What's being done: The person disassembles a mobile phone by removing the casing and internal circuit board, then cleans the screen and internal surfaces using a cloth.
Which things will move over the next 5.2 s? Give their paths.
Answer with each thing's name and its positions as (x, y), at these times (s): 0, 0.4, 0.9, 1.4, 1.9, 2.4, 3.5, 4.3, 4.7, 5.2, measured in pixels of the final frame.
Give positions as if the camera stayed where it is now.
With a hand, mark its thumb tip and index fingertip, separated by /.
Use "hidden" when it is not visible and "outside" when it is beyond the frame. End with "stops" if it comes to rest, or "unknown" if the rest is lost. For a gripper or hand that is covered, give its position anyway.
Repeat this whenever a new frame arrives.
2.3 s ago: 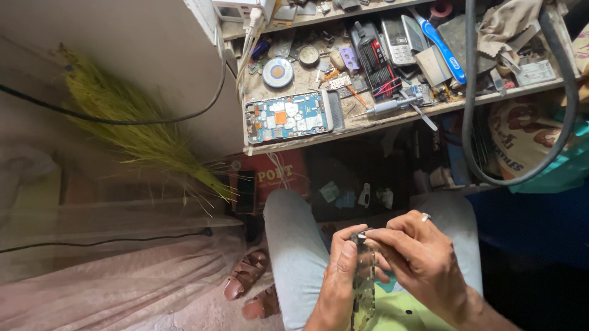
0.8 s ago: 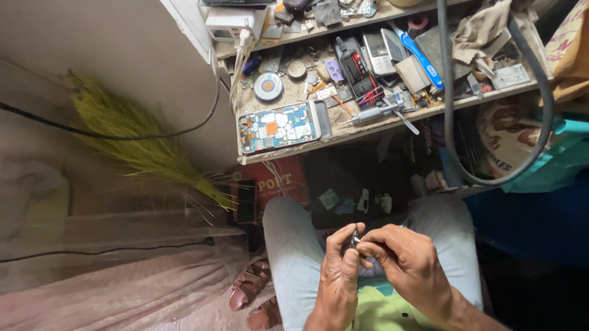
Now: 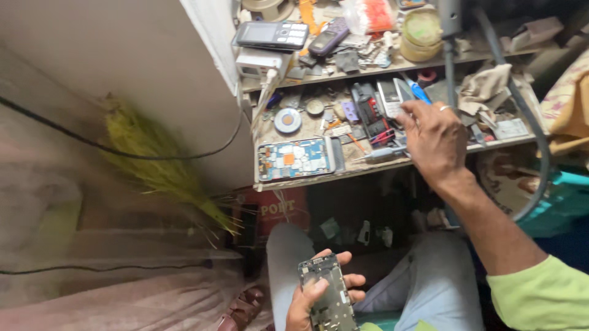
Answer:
phone display panel with metal backing: (328, 296) (329, 249) (423, 207) (437, 209) (438, 210) (439, 211) (431, 192) (394, 133) (356, 120) (371, 111)
phone body with blue circuit board: (294, 158) (294, 158) (294, 158) (294, 158) (294, 158) (292, 153) (294, 145) (314, 129) (309, 132) (320, 122)
left hand: (317, 278)/(325, 247) (314, 235)/(312, 203) (268, 166)/(246, 161) (267, 151)/(250, 152) (257, 160)/(247, 171) (284, 168)/(253, 136) (277, 141)/(271, 128) (287, 125)/(290, 133) (286, 129)/(291, 136) (264, 137)/(276, 135)
right hand: (401, 115)/(407, 107) (362, 256)/(344, 244) (433, 227)/(422, 236) (441, 234)/(432, 233) (439, 234)/(432, 238) (436, 234)/(430, 237) (424, 217)/(414, 207) (394, 146)/(380, 145) (362, 133)/(356, 141) (378, 123)/(373, 128)

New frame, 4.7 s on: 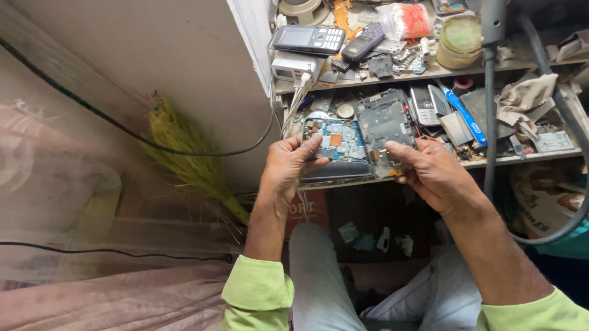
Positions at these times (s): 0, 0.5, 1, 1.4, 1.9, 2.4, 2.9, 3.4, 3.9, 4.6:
phone display panel with metal backing: (387, 131) (403, 123) (415, 124) (403, 132) (426, 181) (471, 233) (466, 257) (460, 262) (457, 278) (444, 271)
phone body with blue circuit board: (339, 141) (351, 131) (361, 130) (350, 139) (350, 190) (372, 239) (379, 251) (378, 264) (378, 276) (385, 275)
left hand: (315, 135)/(320, 143) (293, 142)/(304, 140) (299, 135)/(294, 128) (300, 144)/(292, 134) (342, 193)/(345, 186) (371, 231)/(370, 214) (378, 241)/(379, 229) (380, 254)/(380, 241) (378, 267)/(381, 255) (386, 266)/(384, 252)
right hand: (392, 144)/(386, 152) (410, 135)/(404, 141) (420, 135)/(415, 138) (408, 145)/(403, 148) (430, 194)/(420, 195) (458, 243)/(447, 231) (451, 265)/(443, 239) (442, 268)/(437, 254) (441, 286)/(436, 260) (423, 282)/(420, 267)

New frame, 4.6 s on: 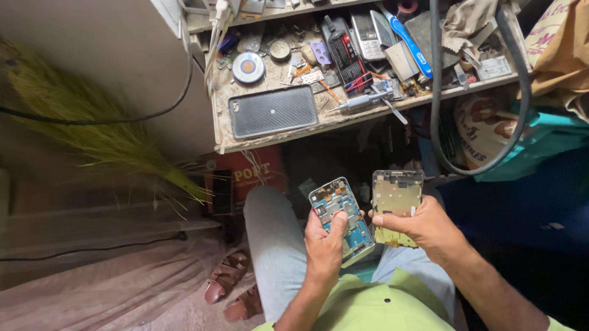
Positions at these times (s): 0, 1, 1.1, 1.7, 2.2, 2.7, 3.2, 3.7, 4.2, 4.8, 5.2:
phone display panel with metal backing: (398, 208) (366, 196) (364, 195) (364, 192) (368, 189) (364, 191) stops
right hand: (379, 221)/(376, 207) (361, 207)/(363, 191) (361, 206)/(363, 191) (361, 207)/(359, 186) (364, 210)/(360, 188) (361, 207)/(360, 186) stops

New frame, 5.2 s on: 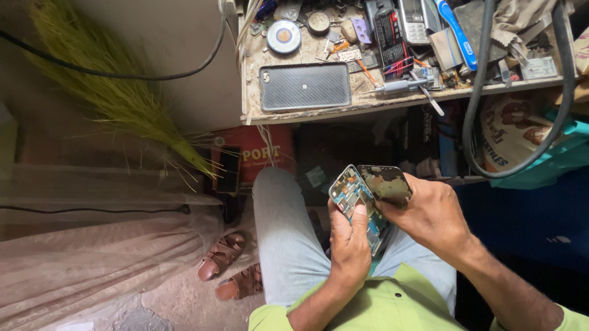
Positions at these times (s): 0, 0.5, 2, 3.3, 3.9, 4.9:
phone display panel with metal backing: (385, 188) (383, 187) (422, 211) (405, 205) stops
phone body with blue circuit board: (359, 210) (357, 210) (367, 224) stops
left hand: (358, 207)/(351, 186) (356, 208)/(350, 188) (362, 221)/(344, 192) (366, 223)/(346, 192) stops
right hand: (379, 203)/(381, 183) (387, 210)/(384, 191) (403, 231)/(404, 219) (393, 230)/(395, 215) stops

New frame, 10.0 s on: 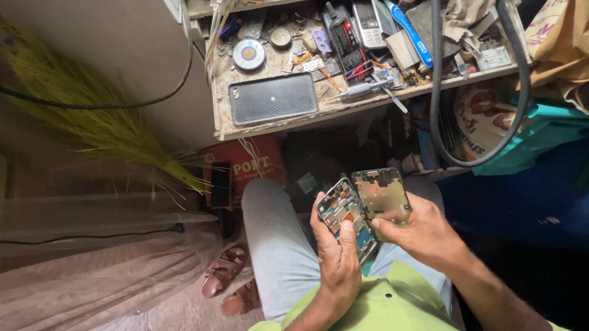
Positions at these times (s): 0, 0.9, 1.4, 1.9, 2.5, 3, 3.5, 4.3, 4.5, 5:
phone display panel with metal backing: (382, 202) (378, 202) (373, 203) (358, 227) (342, 220) (331, 218) (350, 229) (348, 241) (349, 242) (351, 246)
phone body with blue circuit board: (348, 221) (346, 221) (345, 222) (335, 220) (335, 221) (331, 220) (352, 229) (353, 241) (354, 242) (356, 247)
left hand: (345, 224)/(323, 196) (343, 225)/(324, 196) (344, 226)/(327, 198) (336, 228)/(332, 200) (318, 227)/(328, 193) (296, 226)/(310, 183) (337, 274)/(314, 190) (338, 280)/(329, 211) (338, 284)/(331, 214) (333, 290)/(329, 216)
right hand: (376, 223)/(373, 204) (375, 220)/(370, 202) (374, 222)/(375, 206) (358, 236)/(358, 201) (335, 251)/(353, 198) (345, 265)/(365, 194) (388, 261)/(362, 189) (402, 279)/(376, 194) (391, 277)/(376, 195) (400, 273)/(379, 198)

